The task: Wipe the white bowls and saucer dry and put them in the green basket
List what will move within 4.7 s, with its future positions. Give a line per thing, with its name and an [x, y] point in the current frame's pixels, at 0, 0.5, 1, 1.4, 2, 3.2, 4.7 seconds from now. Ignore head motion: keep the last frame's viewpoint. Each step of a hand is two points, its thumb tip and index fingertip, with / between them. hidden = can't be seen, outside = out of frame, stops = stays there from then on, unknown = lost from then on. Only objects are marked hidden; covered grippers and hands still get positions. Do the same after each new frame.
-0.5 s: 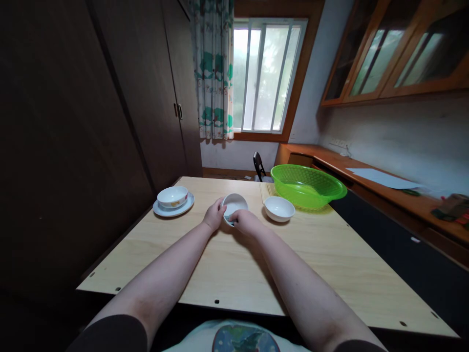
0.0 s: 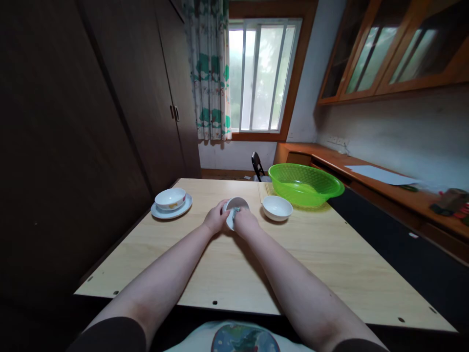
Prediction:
small grey-blue cloth: [236, 211] [230, 209] [228, 220] [227, 217] [226, 217] [230, 215] [239, 224]
left hand: [229, 211]/[230, 200] [228, 209]/[231, 199] [225, 208]/[226, 198] [222, 206]/[223, 195] [222, 206]/[223, 195] [226, 209]/[228, 198] [221, 205]/[220, 191]
right hand: [235, 220]/[236, 215] [231, 213]/[230, 202] [232, 220]/[223, 219] [231, 218]/[229, 219] [230, 221]/[220, 220] [234, 218]/[233, 218] [239, 208]/[238, 208]

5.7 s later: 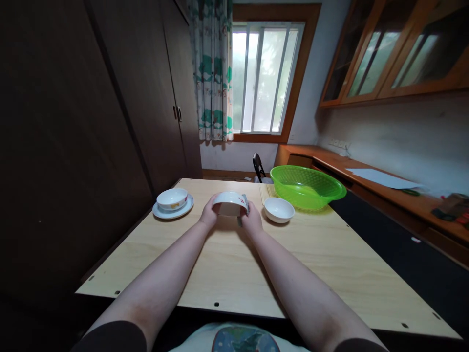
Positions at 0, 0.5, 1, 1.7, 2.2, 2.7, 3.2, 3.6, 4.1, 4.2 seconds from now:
small grey-blue cloth: [245, 208] [253, 198] [250, 197] [237, 204] [243, 205] [247, 197] [235, 199] stops
left hand: [223, 198]/[223, 193] [226, 202]/[232, 207] [234, 203]/[238, 202] [225, 196]/[226, 193] [223, 196]/[225, 194] [236, 210]/[237, 207] [234, 208]/[235, 206] [230, 205]/[232, 204] stops
right hand: [242, 208]/[241, 201] [250, 207]/[250, 193] [251, 210]/[250, 194] [237, 211]/[236, 197] [246, 206]/[243, 197] [248, 203]/[247, 191] [237, 211]/[232, 199] [237, 212]/[231, 200] [237, 209]/[236, 197] [237, 208]/[237, 198]

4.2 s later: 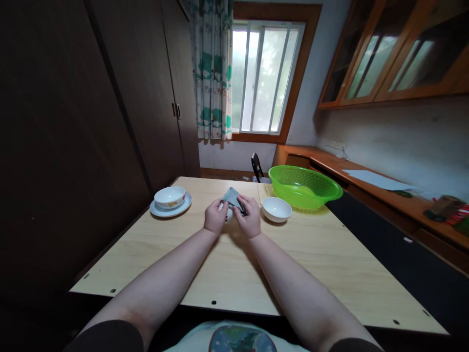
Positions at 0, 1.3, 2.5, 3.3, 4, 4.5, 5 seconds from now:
left hand: [228, 202]/[229, 201] [225, 203]/[230, 201] [224, 201]/[227, 208] [221, 202]/[226, 212] [222, 202]/[225, 213] [220, 202]/[220, 213] [223, 203]/[221, 215]
right hand: [235, 207]/[236, 197] [235, 208]/[235, 197] [236, 208]/[231, 198] [238, 207]/[232, 198] [235, 209]/[229, 201] [244, 201]/[240, 192] [240, 205]/[236, 195]

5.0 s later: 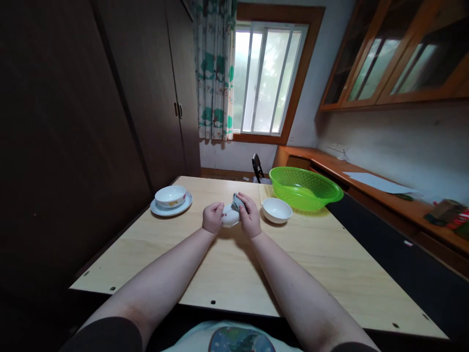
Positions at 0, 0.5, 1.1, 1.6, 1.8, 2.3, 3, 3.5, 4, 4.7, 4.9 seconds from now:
small grey-blue cloth: [237, 201] [242, 201] [238, 203] [244, 205] [244, 205] [239, 209] [239, 207] [229, 210] [238, 204] stops
right hand: [241, 205]/[237, 195] [247, 201]/[242, 194] [242, 205]/[238, 196] [246, 202]/[243, 207] [247, 203]/[246, 212] [242, 207]/[242, 216] [241, 206]/[239, 207] [231, 212]/[227, 202] [242, 205]/[237, 198] stops

